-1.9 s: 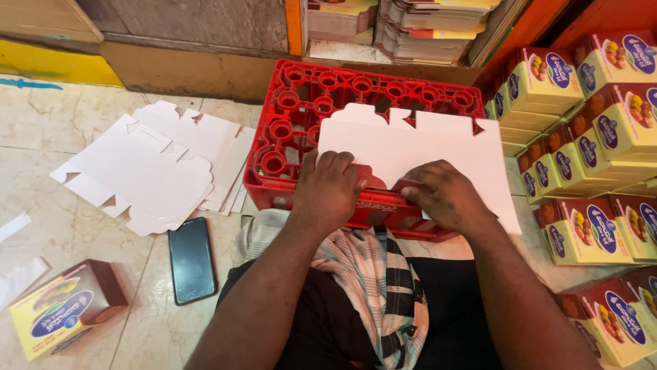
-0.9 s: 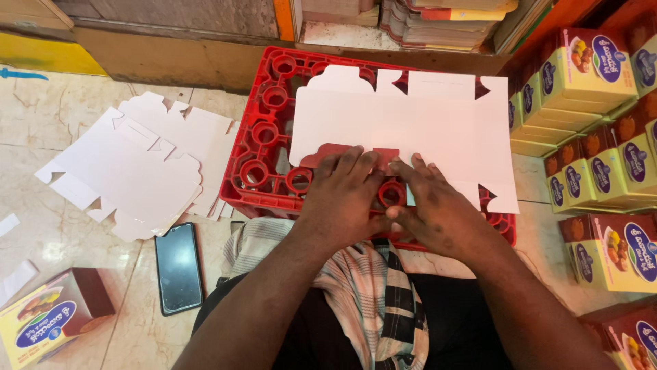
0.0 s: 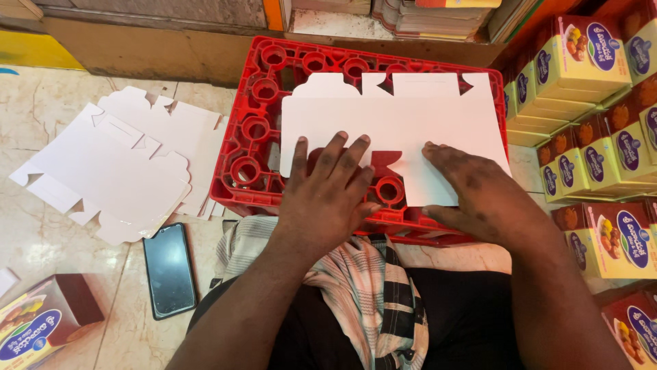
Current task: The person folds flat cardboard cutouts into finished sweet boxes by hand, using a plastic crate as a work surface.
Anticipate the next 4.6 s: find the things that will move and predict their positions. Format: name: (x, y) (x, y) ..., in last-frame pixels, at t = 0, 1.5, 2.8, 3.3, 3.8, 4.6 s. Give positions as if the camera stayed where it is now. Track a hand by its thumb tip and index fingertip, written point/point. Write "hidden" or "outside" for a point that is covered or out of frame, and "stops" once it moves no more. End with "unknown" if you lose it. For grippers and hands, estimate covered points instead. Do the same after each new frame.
cardboard sweet box cutout, white inside with maroon and yellow print: (394, 132) (391, 124) (332, 131) (329, 135) (317, 153) (346, 154)
left hand: (377, 212)/(364, 168) (375, 223)/(369, 170) (398, 228)/(394, 188) (400, 214)/(391, 190) (390, 208)/(381, 213) (416, 233)/(421, 219)
right hand: (425, 212)/(432, 153) (425, 232)/(431, 158) (431, 195)/(433, 174) (419, 200)/(424, 182) (414, 201)/(428, 203) (447, 250)/(449, 244)

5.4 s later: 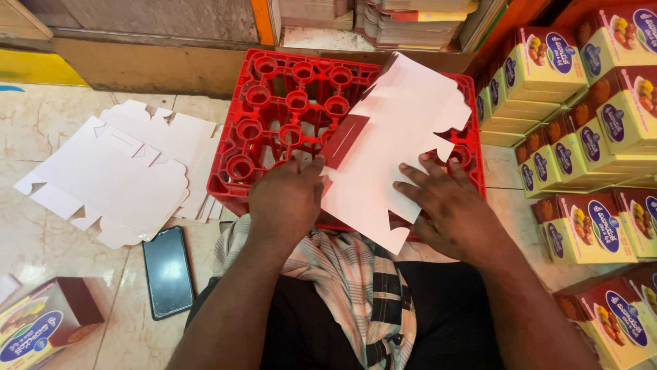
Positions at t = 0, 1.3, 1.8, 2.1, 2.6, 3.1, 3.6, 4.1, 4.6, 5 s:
cardboard sweet box cutout, white inside with maroon and yellow print: (392, 146) (441, 165) (438, 158) (433, 152) (421, 149) (421, 144) (385, 144) (385, 146) (384, 146) (379, 146)
left hand: (322, 179)/(317, 157) (367, 188)/(360, 184) (386, 245)/(360, 187) (370, 228)/(355, 187) (403, 243)/(376, 185) (396, 237)/(371, 181) (392, 223)/(370, 175) (381, 220)/(363, 180) (382, 224)/(361, 179) (384, 231)/(359, 179)
right hand: (419, 222)/(403, 186) (416, 195)/(425, 185) (406, 194)/(416, 170) (381, 224)/(390, 173) (379, 226)/(384, 173) (425, 216)/(429, 168) (391, 222)/(386, 172) (422, 191)/(424, 182) (410, 184)/(415, 168) (386, 229)/(384, 177)

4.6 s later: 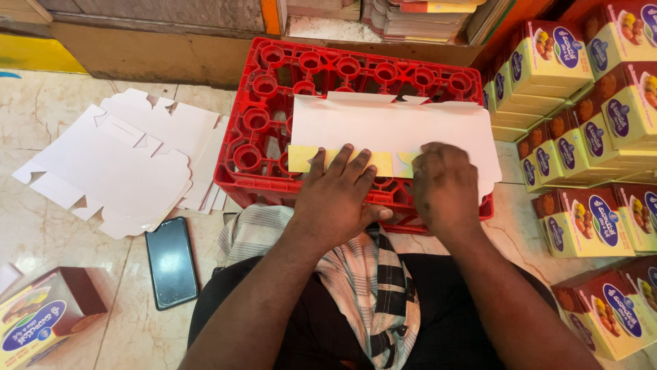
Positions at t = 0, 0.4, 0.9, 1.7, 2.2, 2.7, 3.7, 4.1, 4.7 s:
cardboard sweet box cutout, white inside with maroon and yellow print: (392, 138) (387, 138) (388, 137) (355, 139) (355, 139) (354, 140) (328, 124) (370, 113) (363, 108)
left hand: (390, 216)/(368, 170) (392, 222)/(366, 171) (390, 216)/(365, 170) (385, 212)/(368, 171) (383, 218)/(371, 172) (380, 226)/(369, 177) (386, 216)/(363, 202) (366, 212)/(359, 204) (351, 183)/(350, 178)
right hand: (417, 176)/(422, 160) (392, 221)/(391, 168) (420, 203)/(426, 169) (439, 198)/(435, 184) (429, 173)/(434, 159) (390, 220)/(396, 171) (422, 199)/(409, 171) (397, 204)/(397, 184) (398, 177)/(404, 175)

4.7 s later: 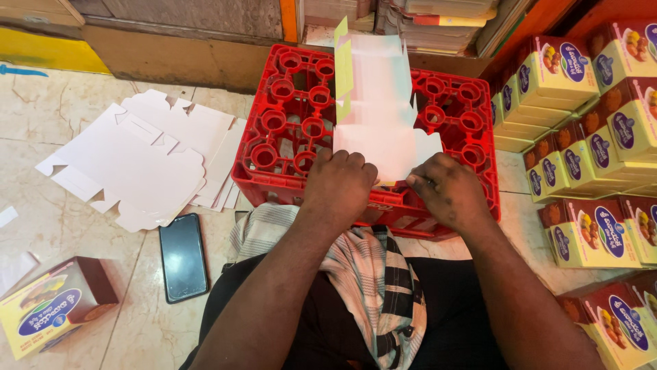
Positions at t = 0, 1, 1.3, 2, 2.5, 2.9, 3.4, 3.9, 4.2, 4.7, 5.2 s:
cardboard sweet box cutout, white inside with maroon and yellow print: (378, 111) (375, 110) (394, 110) (352, 119) (431, 135) (415, 147) (417, 149) (478, 165) (463, 157) (450, 133) (449, 159)
left hand: (364, 182)/(362, 178) (357, 182)/(359, 174) (371, 185)/(366, 175) (412, 205)/(408, 200) (394, 127)/(398, 98) (404, 145)/(419, 119) (421, 159)/(435, 122) (442, 182)/(443, 159) (426, 174)/(427, 152) (416, 170)/(421, 140) (477, 195)/(451, 141)
right hand: (409, 178)/(414, 177) (427, 170)/(415, 168) (448, 168)/(435, 164) (439, 156)/(436, 140) (531, 109)/(564, 87) (466, 140)/(461, 117) (456, 161)/(454, 142) (522, 140)/(542, 128) (500, 140)/(516, 129) (448, 177)/(478, 115) (480, 154)/(480, 153)

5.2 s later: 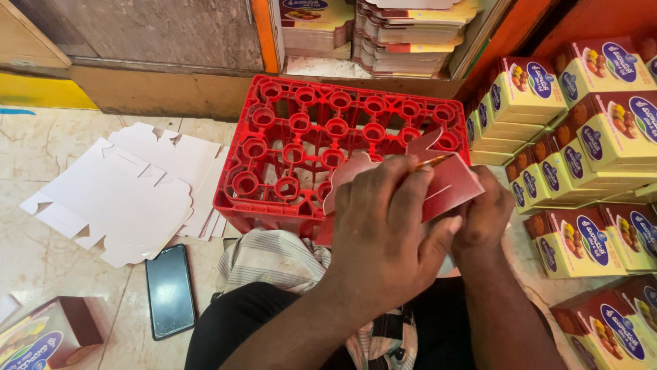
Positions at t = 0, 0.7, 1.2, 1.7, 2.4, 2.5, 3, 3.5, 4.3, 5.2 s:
cardboard sweet box cutout, white inside with maroon and yellow print: (426, 185) (465, 145) (411, 123) (362, 134) (376, 130) (373, 126) (385, 161) (389, 147) (399, 170) (341, 208)
left hand: (449, 223)/(420, 173) (409, 183)/(412, 187) (394, 184)/(390, 177) (400, 179)/(383, 156) (342, 144)/(285, 110) (346, 145)/(281, 110) (385, 172)/(371, 130) (399, 182)/(393, 151) (413, 220)/(403, 198) (356, 173)/(361, 164)
right hand: (458, 177)/(459, 176) (512, 154)/(502, 140) (444, 195)/(438, 176) (441, 169)/(431, 165) (406, 209)/(404, 161) (408, 184)/(408, 164) (455, 162)/(445, 164) (449, 180)/(445, 175) (479, 172)/(475, 152) (409, 200)/(413, 186)

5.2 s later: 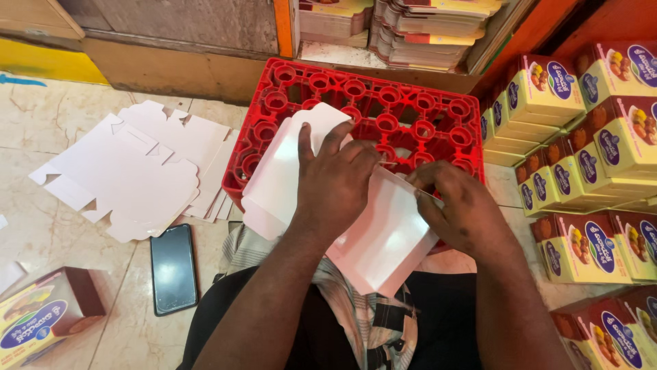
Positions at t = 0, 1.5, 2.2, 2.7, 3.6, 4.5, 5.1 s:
cardboard sweet box cutout, white inside with maroon and yellow print: (349, 200) (353, 129) (441, 102) (458, 101) (469, 98) (476, 123) (434, 121)
left hand: (367, 165)/(373, 157) (434, 193)/(427, 162) (417, 192)/(423, 156) (405, 174)/(399, 166) (395, 188)/(398, 149) (374, 161)/(368, 127) (388, 176)/(354, 123)
right hand: (419, 196)/(425, 181) (452, 167)/(456, 156) (437, 165)/(461, 122) (468, 150)/(469, 136) (427, 174)/(468, 146) (496, 183)/(488, 135) (503, 149)/(514, 124)

